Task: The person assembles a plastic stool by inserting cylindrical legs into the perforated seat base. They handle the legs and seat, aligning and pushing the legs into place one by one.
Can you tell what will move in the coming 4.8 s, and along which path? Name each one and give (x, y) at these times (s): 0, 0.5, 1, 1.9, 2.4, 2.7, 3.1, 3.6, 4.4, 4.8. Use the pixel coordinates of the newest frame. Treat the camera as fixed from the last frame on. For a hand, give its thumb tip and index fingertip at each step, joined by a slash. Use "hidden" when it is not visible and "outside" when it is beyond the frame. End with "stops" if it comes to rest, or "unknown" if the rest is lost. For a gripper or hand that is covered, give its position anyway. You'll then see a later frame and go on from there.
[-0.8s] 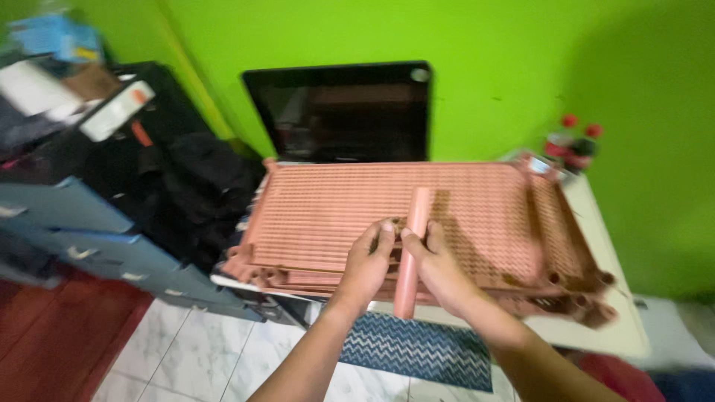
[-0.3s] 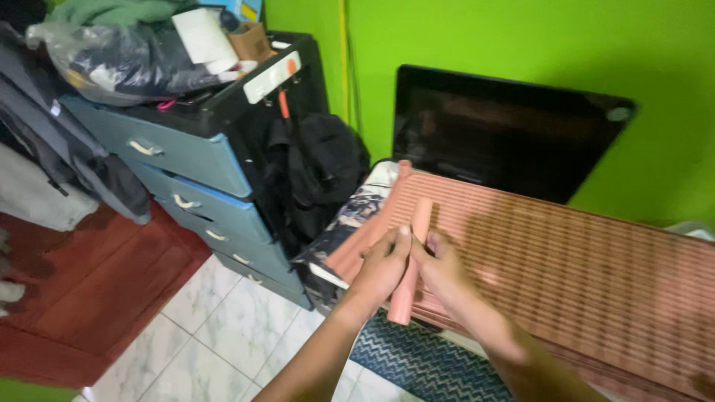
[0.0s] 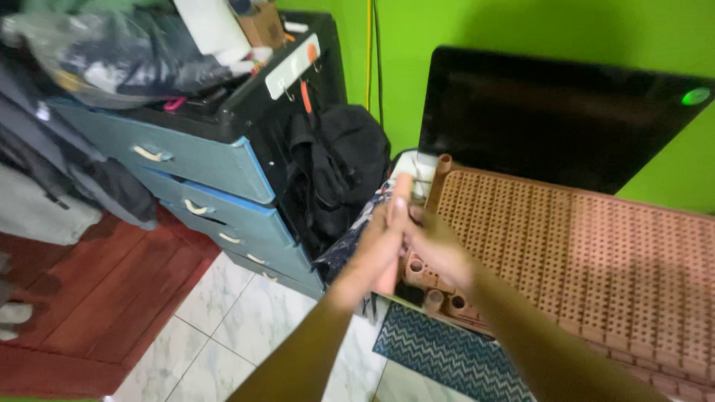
pink plastic tube leg: (393, 232) (342, 233) (354, 239) (361, 242) (358, 246) (355, 240) (353, 201) (450, 191) hidden hidden
bunch of pink plastic tube legs: (379, 254) (379, 254) (379, 254) (372, 242) (374, 249) (374, 246) (380, 210) (520, 222) hidden hidden
left hand: (402, 203)/(408, 217) (358, 228)/(353, 225) (368, 232)/(368, 233) (368, 242)/(368, 247) (368, 259)/(368, 241) (368, 254)/(369, 246) (373, 217)/(384, 211) (497, 224)/(527, 212) unknown
right hand: (398, 214)/(393, 229) (357, 206)/(365, 213) (365, 231)/(384, 226) (358, 230)/(378, 251) (372, 253)/(382, 261) (372, 256)/(388, 258) (379, 223)/(395, 224) (509, 249)/(540, 245) unknown

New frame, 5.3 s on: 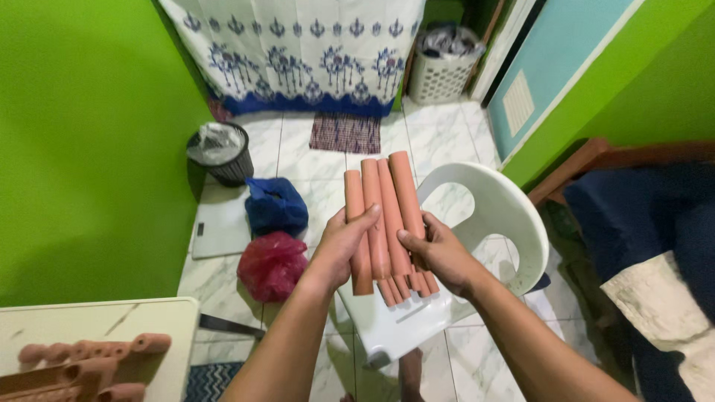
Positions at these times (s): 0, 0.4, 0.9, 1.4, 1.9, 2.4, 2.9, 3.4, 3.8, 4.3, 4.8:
pink plastic tube leg: (357, 232) (359, 217) (372, 241) (379, 247) (378, 246) (369, 259) (372, 263) (349, 263) hidden hidden hidden
bunch of pink plastic tube legs: (392, 218) (385, 210) (391, 234) (397, 243) (397, 246) (393, 250) (394, 255) (373, 256) (373, 256) hidden hidden
left hand: (375, 204)/(378, 205) (369, 198)/(373, 200) (379, 226)/(381, 233) (387, 239)/(380, 245) (390, 243)/(367, 244) (383, 250)/(355, 248) (377, 254)/(354, 253) (320, 252)/(307, 253) (127, 307)/(131, 291) unknown
right hand: (400, 231)/(398, 220) (391, 218)/(392, 212) (395, 242)/(399, 235) (401, 254)/(409, 246) (400, 261)/(416, 245) (403, 261)/(415, 246) (411, 265)/(424, 250) (376, 236)/(383, 227) (196, 276)/(195, 259) unknown

